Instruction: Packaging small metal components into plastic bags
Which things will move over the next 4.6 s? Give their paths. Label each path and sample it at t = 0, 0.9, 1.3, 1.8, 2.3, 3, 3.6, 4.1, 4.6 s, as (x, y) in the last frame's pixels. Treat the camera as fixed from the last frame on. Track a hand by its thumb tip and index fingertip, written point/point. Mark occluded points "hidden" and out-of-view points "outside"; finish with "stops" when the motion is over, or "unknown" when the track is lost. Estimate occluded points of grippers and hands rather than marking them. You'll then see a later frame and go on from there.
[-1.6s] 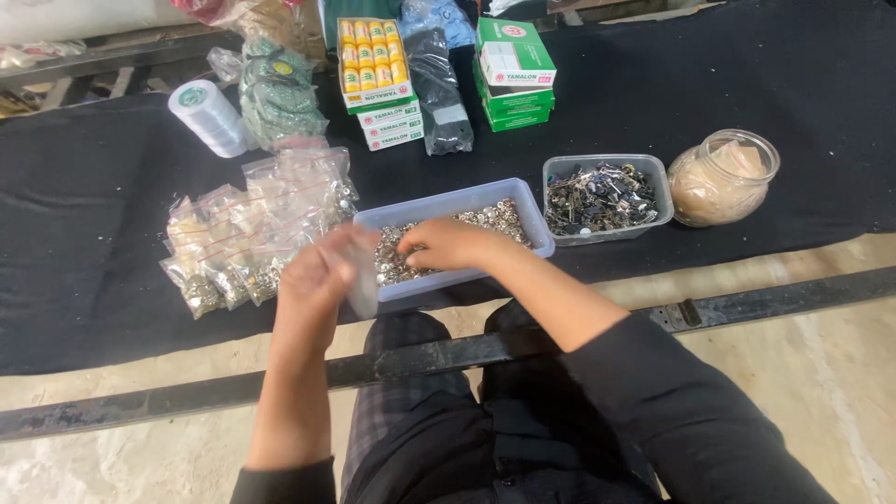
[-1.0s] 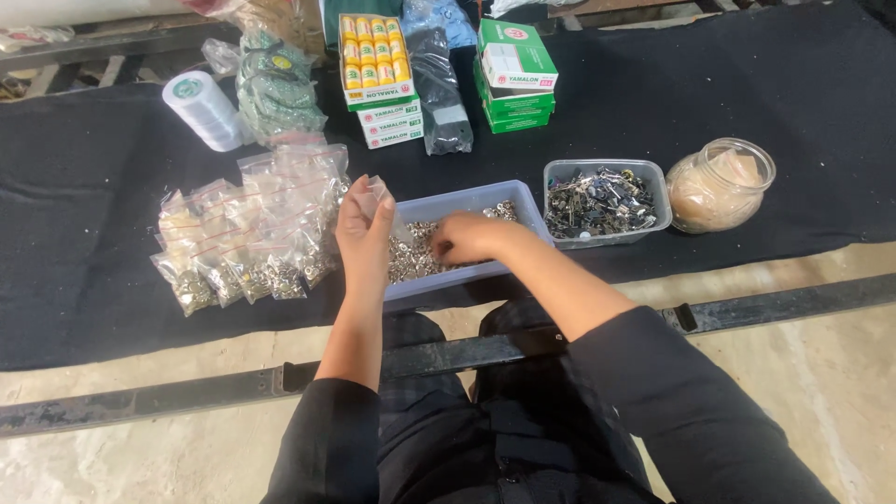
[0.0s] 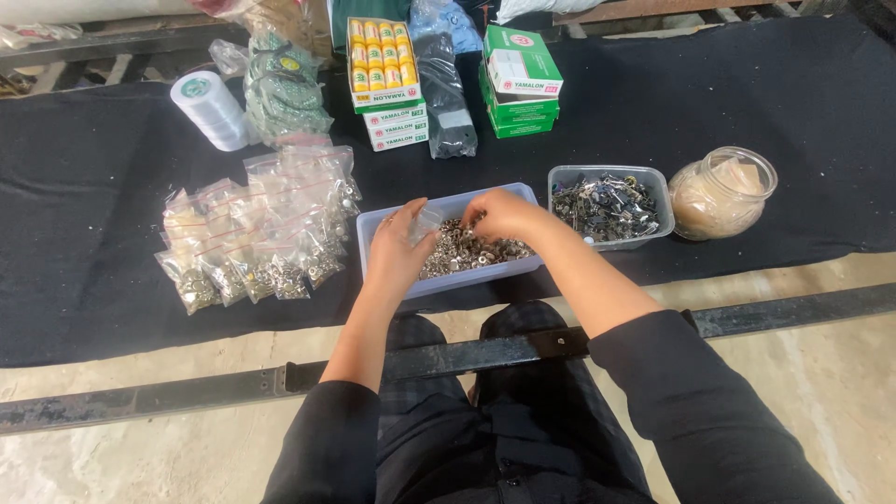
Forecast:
right hand: (477, 231)/(463, 221) (444, 211)/(435, 196) (439, 210)/(432, 197) (434, 206)/(419, 205) (472, 268)/(464, 233) (468, 241)/(462, 231) (439, 196)/(434, 184) (428, 198)/(417, 185) (435, 201)/(422, 190)

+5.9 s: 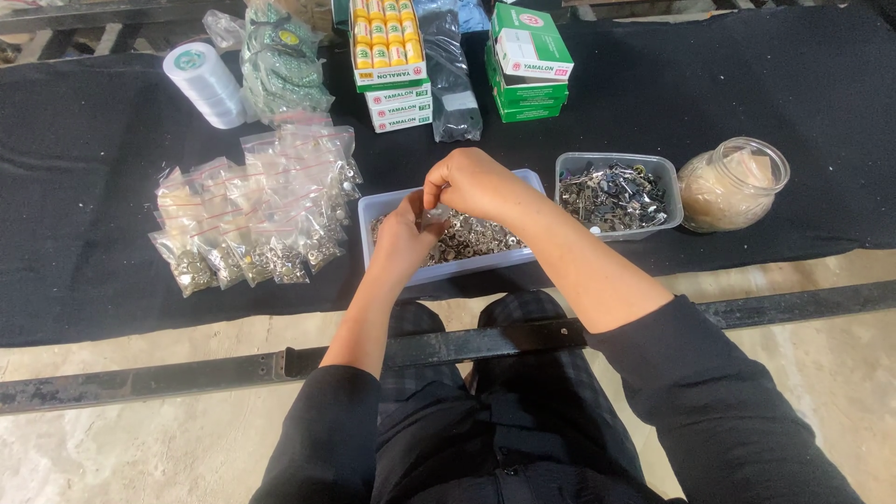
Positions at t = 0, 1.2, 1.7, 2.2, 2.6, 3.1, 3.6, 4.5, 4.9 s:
small clear zip bag: (433, 218) (414, 207) (425, 213) (433, 212) (430, 216) (430, 217) (433, 212) (453, 214) (441, 214)
left hand: (449, 227)/(431, 198) (428, 211)/(411, 186) (441, 224)/(428, 191) (452, 231)/(438, 196) (451, 232)/(434, 198) (449, 230)/(433, 197) (449, 230)/(437, 196) (458, 243)/(457, 224) (456, 227)/(449, 228)
right hand: (443, 198)/(428, 211) (471, 225)/(460, 214) (471, 201)/(465, 192) (446, 195)/(437, 182) (446, 204)/(428, 199) (447, 202)/(429, 202) (462, 196)/(446, 200) (455, 198)/(447, 199) (451, 202)/(441, 190)

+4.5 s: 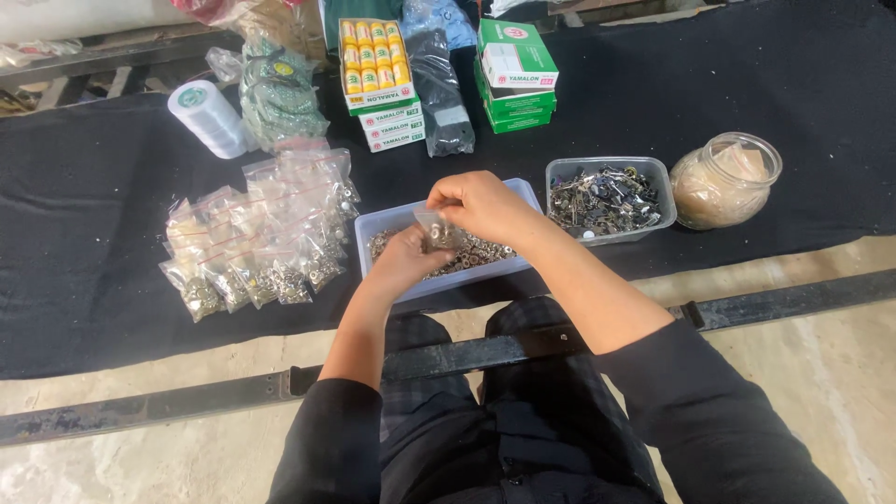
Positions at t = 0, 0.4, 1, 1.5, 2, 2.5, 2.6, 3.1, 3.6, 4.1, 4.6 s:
small clear zip bag: (438, 230) (432, 229) (434, 236) (259, 243) (328, 176) (350, 183) stops
small clear zip bag: hidden hidden hidden hidden hidden hidden hidden hidden (759, 162) (810, 119) (513, 225)
left hand: (451, 257)/(449, 237) (447, 241)/(441, 242) (429, 230)/(432, 238) (269, 238)/(269, 231) (335, 164)/(340, 166) (329, 169)/(338, 154) (326, 167)/(327, 145) (395, 218)/(387, 178) (421, 253)/(405, 215) (419, 249)/(405, 209) (545, 315)/(477, 222)
right hand: (442, 213)/(434, 215) (439, 217)/(429, 207) (454, 228)/(449, 220) (529, 279)/(517, 265) (571, 312)/(555, 302) (561, 323)/(545, 316) (554, 327)/(539, 319) (577, 282)/(576, 285) (772, 149)/(767, 161) (864, 100)/(850, 104) (567, 210)/(544, 217)

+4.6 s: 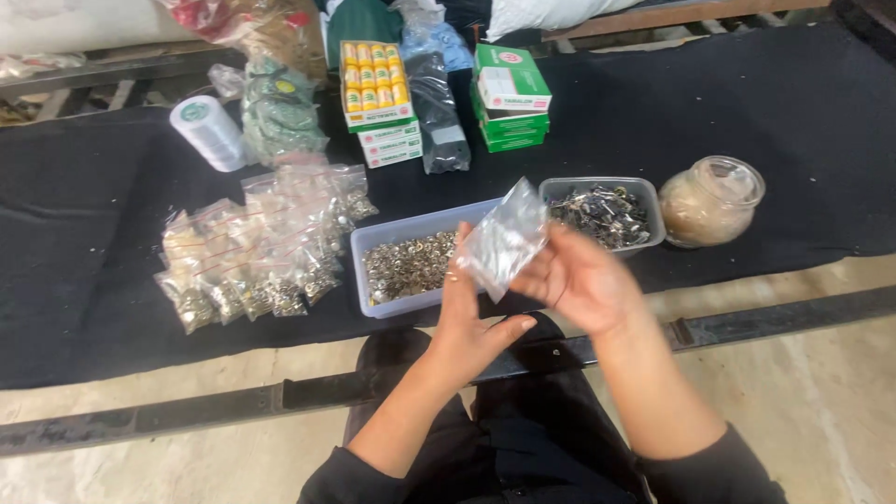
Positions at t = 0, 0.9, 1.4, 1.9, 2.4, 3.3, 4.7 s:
small clear zip bag: (503, 238) (469, 335) (397, 332) (317, 329) (351, 255) (411, 241) (411, 247)
left hand: (534, 325)/(468, 234) (480, 352)/(483, 304) (470, 389)/(449, 381) (329, 337)/(311, 296) (367, 255)/(354, 228) (424, 251)/(412, 227) (429, 257)/(414, 240)
right hand: (554, 224)/(533, 230) (489, 362)/(475, 348) (465, 392)/(443, 384) (380, 295)/(373, 309) (444, 268)/(446, 270) (459, 256)/(448, 251) (418, 226)/(405, 228)

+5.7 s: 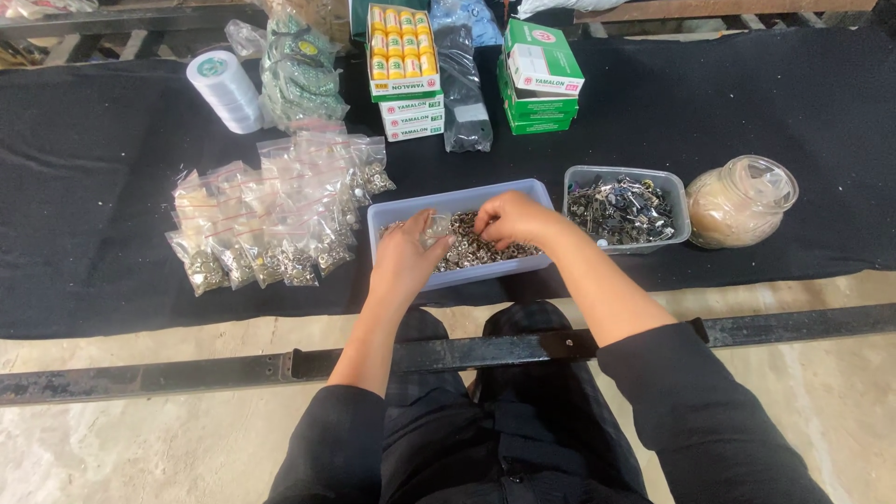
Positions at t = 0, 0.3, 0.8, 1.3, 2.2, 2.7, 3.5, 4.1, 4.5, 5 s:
small clear zip bag: (437, 231) (438, 228) (434, 230) (433, 230) (416, 215) (419, 220) (431, 226) (432, 227) (431, 228) (419, 223)
left hand: (452, 240)/(432, 213) (457, 242)/(438, 216) (459, 241)/(439, 225) (452, 244)/(437, 231) (437, 219)/(421, 196) (443, 223)/(426, 201) (455, 232)/(438, 210) (453, 234)/(435, 213) (454, 233)/(433, 214) (440, 223)/(431, 205)
right hand: (484, 236)/(475, 229) (475, 215)/(464, 204) (444, 216)/(432, 214) (437, 213)/(429, 211) (482, 258)/(469, 231) (472, 243)/(465, 232) (438, 210)/(430, 205) (428, 206)/(422, 205) (432, 205)/(421, 205) (471, 220)/(455, 217)

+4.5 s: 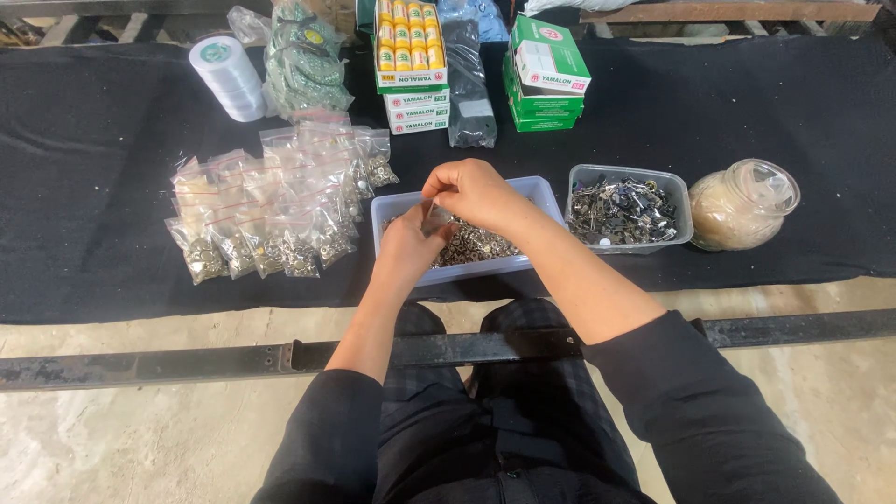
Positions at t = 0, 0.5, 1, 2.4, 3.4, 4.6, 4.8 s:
small clear zip bag: (435, 223) (423, 217) (419, 215) (445, 225) (455, 249) (336, 155) (373, 158)
left hand: (458, 228)/(437, 209) (445, 218)/(435, 199) (421, 202)/(418, 183) (460, 242)/(448, 205) (473, 275)/(475, 269) (343, 156)/(349, 151) (379, 158)/(376, 154)
right hand: (437, 199)/(425, 199) (475, 216)/(459, 212) (481, 259)/(465, 244) (470, 226)/(457, 226) (466, 228)/(468, 230) (573, 323)/(560, 320) (586, 327)/(573, 326)

